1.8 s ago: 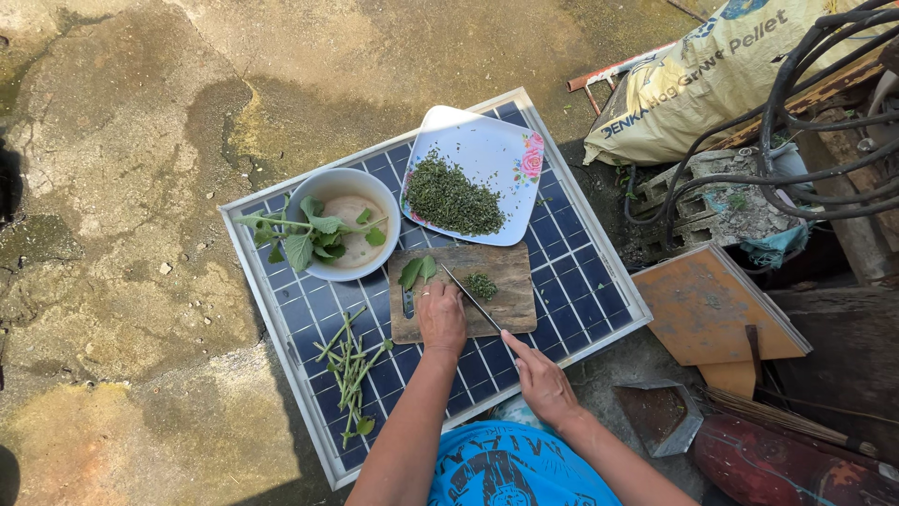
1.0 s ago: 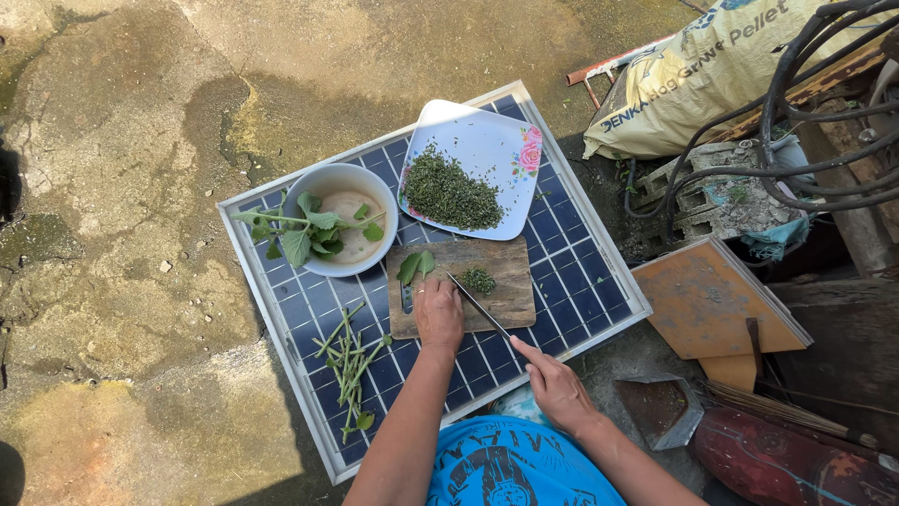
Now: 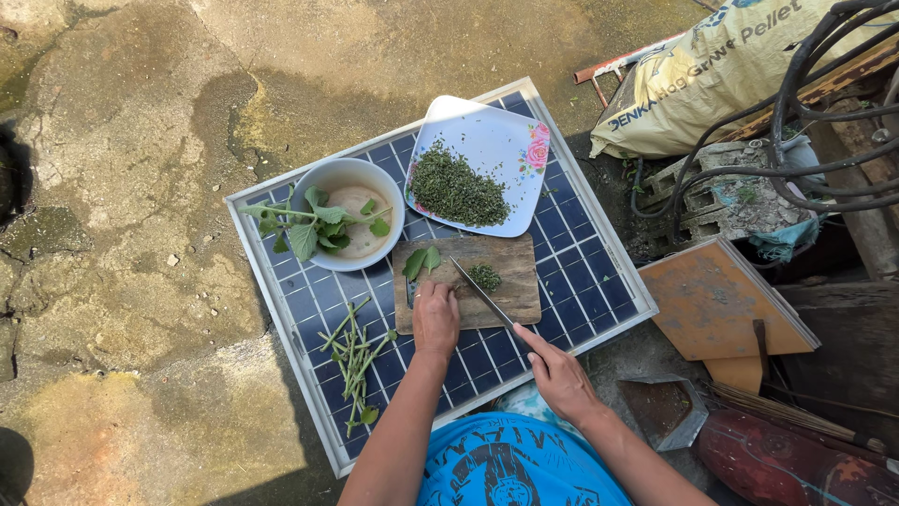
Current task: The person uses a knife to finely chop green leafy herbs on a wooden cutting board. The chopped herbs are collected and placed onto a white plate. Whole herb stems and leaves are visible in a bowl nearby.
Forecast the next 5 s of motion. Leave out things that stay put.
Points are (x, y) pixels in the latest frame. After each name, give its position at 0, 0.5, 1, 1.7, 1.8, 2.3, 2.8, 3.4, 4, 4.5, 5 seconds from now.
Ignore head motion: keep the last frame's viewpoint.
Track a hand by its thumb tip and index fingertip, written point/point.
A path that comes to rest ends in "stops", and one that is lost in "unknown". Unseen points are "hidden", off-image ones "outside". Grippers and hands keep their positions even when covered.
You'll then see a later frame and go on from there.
kitchen knife: (499, 311) (487, 315) (522, 318) (547, 321) (543, 324) (505, 330) (519, 263) (530, 292) (529, 316) (519, 317) (513, 335)
small pile of chopped herbs: (482, 277) (482, 277) (482, 277) (486, 286) (487, 284) (481, 284) (490, 203) hidden hidden hidden hidden
left hand: (451, 295)/(451, 290) (452, 305)/(454, 297) (462, 307)/(461, 271) (469, 297)/(470, 259) (480, 301)/(473, 263) (481, 291)/(479, 276) (483, 210)/(483, 198) (454, 287)/(465, 264) (445, 315)/(450, 276) (439, 310)/(440, 269) (472, 317)/(461, 282)
right hand: (530, 353)/(515, 319) (524, 359)/(509, 326) (558, 357)/(544, 329) (567, 360)/(566, 341) (561, 362)/(554, 347) (525, 366)/(514, 359) (530, 289)/(523, 278) (551, 315)/(548, 299) (560, 354)/(553, 331) (550, 346)/(539, 323) (541, 372)/(534, 357)

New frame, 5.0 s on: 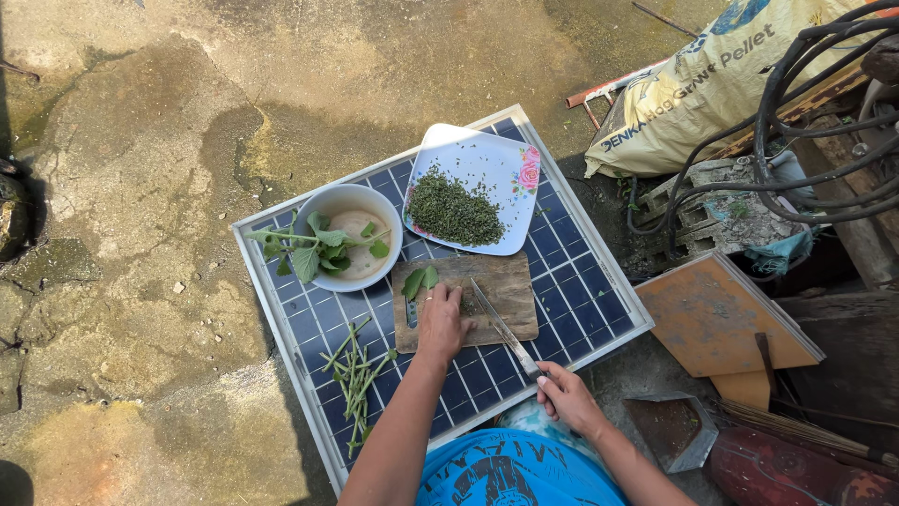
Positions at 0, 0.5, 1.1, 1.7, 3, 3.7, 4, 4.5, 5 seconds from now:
kitchen knife: (513, 342) (492, 347) (517, 277) (523, 289) (511, 301) stops
small bunch of green leaves: (419, 281) (419, 281) (419, 281) (419, 281) hidden (485, 339) (481, 323) stops
left hand: (472, 324)/(461, 289) (462, 312)/(463, 299) (479, 221)/(481, 214) (463, 294)/(461, 282) (482, 327)/(480, 308) (480, 335)/(476, 328) (473, 323)/(462, 306) (480, 325)/(472, 316) (477, 322)/(474, 322)
right hand: (541, 378)/(534, 364) (517, 380)/(510, 368) (535, 312)/(522, 302) (543, 323)/(540, 302) (489, 330)/(483, 320) (499, 327)/(503, 325) (498, 328)/(499, 326) (494, 328)/(491, 336) (492, 324)/(484, 329)

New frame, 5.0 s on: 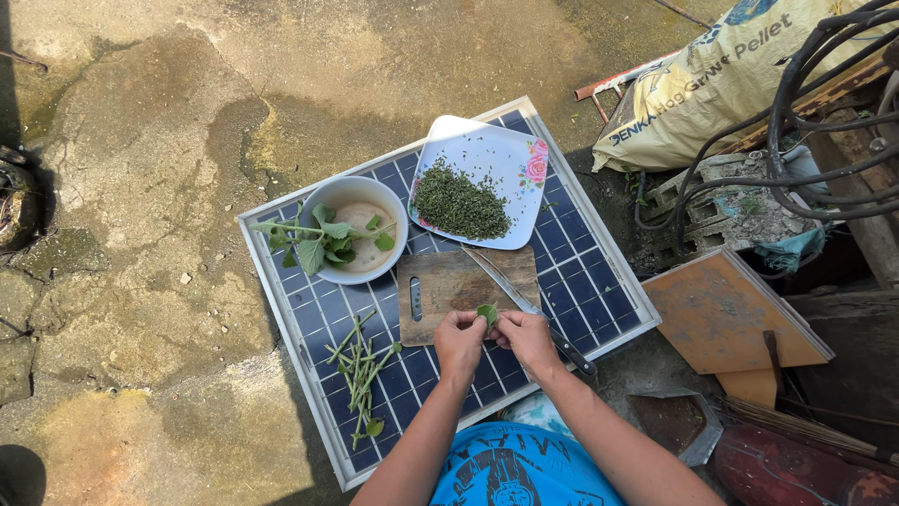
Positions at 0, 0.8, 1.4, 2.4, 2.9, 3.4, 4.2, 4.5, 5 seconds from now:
kitchen knife: (520, 299) (527, 308) (519, 322) (521, 330) (513, 320) (517, 328) (514, 323) (512, 320) (500, 315)
small bunch of green leaves: (487, 316) (484, 297) stops
left hand: (482, 317)/(478, 317) (473, 301)/(478, 293) stops
right hand: (496, 319)/(488, 324) (556, 349)/(548, 320) (551, 373)/(538, 334) (557, 382)/(541, 344) (545, 370)/(531, 334) (551, 377)/(537, 339) (548, 369)/(534, 334) (545, 370)/(532, 334) (535, 365)/(520, 327)

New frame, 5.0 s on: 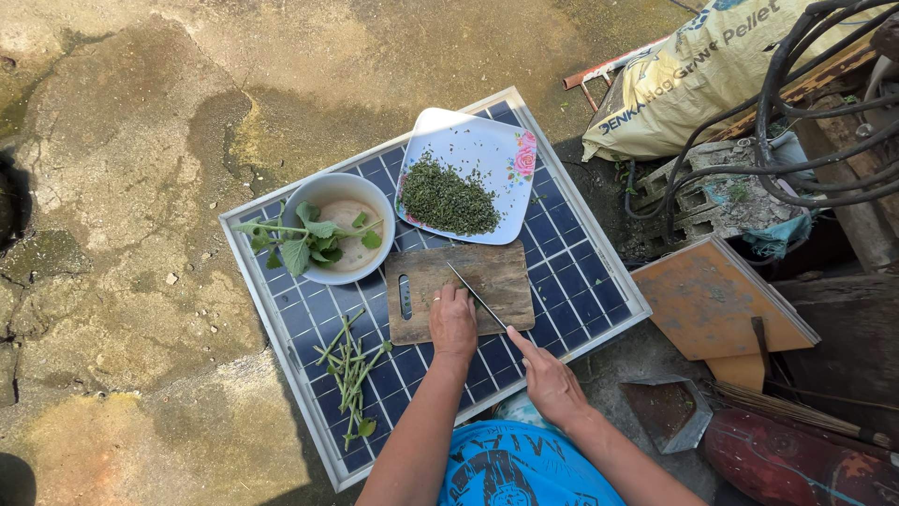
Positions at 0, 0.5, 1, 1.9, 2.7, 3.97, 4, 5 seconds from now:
kitchen knife: (493, 315) (511, 320) (508, 328) (506, 318) (500, 326) (505, 332) (505, 331) (498, 323)
right hand: (528, 364)/(513, 326) (544, 368)/(531, 332) (545, 377)/(527, 339) (539, 369)/(526, 332) (535, 375)/(519, 339) (537, 377)/(521, 341) (539, 377)/(523, 342) (533, 371)/(518, 336)

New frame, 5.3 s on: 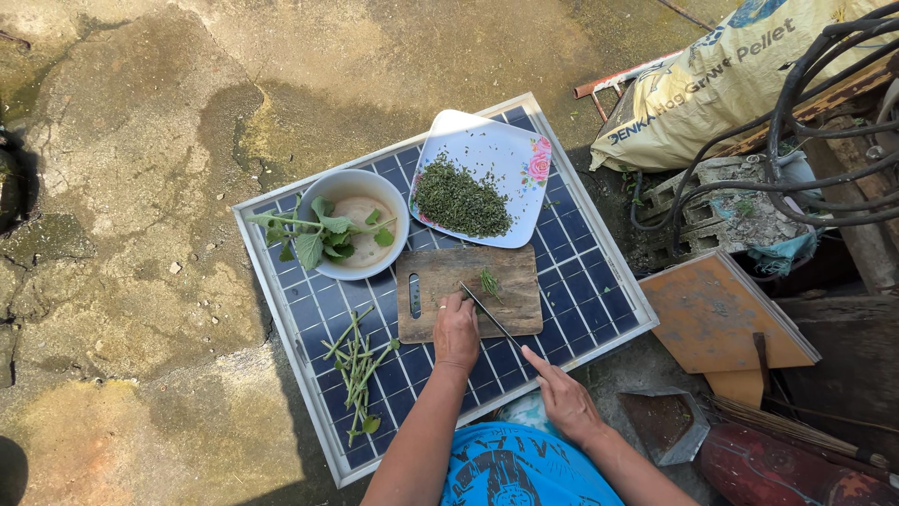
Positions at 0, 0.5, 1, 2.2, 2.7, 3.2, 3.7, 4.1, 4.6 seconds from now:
kitchen knife: (506, 332) (508, 331) (507, 329) (495, 314) (511, 327) (513, 336) (512, 328) (515, 319) (518, 331)
right hand: (539, 380)/(525, 345) (542, 379)/(528, 343) (539, 376)/(525, 340) (533, 358)/(512, 323) (542, 376)/(529, 339) (549, 385)/(532, 348) (547, 377)/(532, 339) (548, 365)/(536, 329) (555, 377)/(538, 339)

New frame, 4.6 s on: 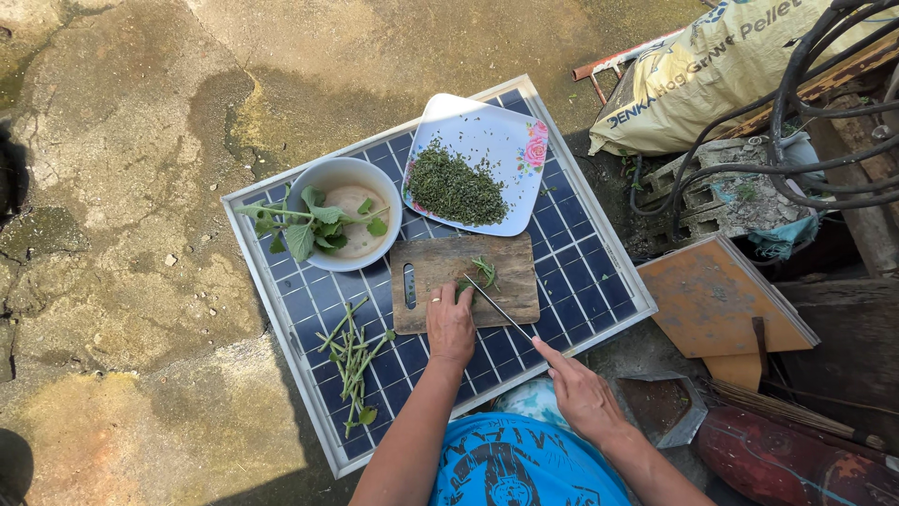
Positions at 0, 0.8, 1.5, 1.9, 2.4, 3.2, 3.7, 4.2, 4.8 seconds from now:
kitchen knife: (515, 325) (509, 313) (503, 319) (500, 320) (496, 319) (496, 321) (511, 317) (500, 328) (507, 318)
right hand: (553, 371)/(536, 333) (542, 357)/(528, 322) (540, 367)/(524, 330) (534, 366)/(520, 329) (527, 366)/(513, 329) (528, 366)/(512, 329) (542, 366)/(531, 328) (536, 373)/(520, 336) (541, 367)/(528, 329)

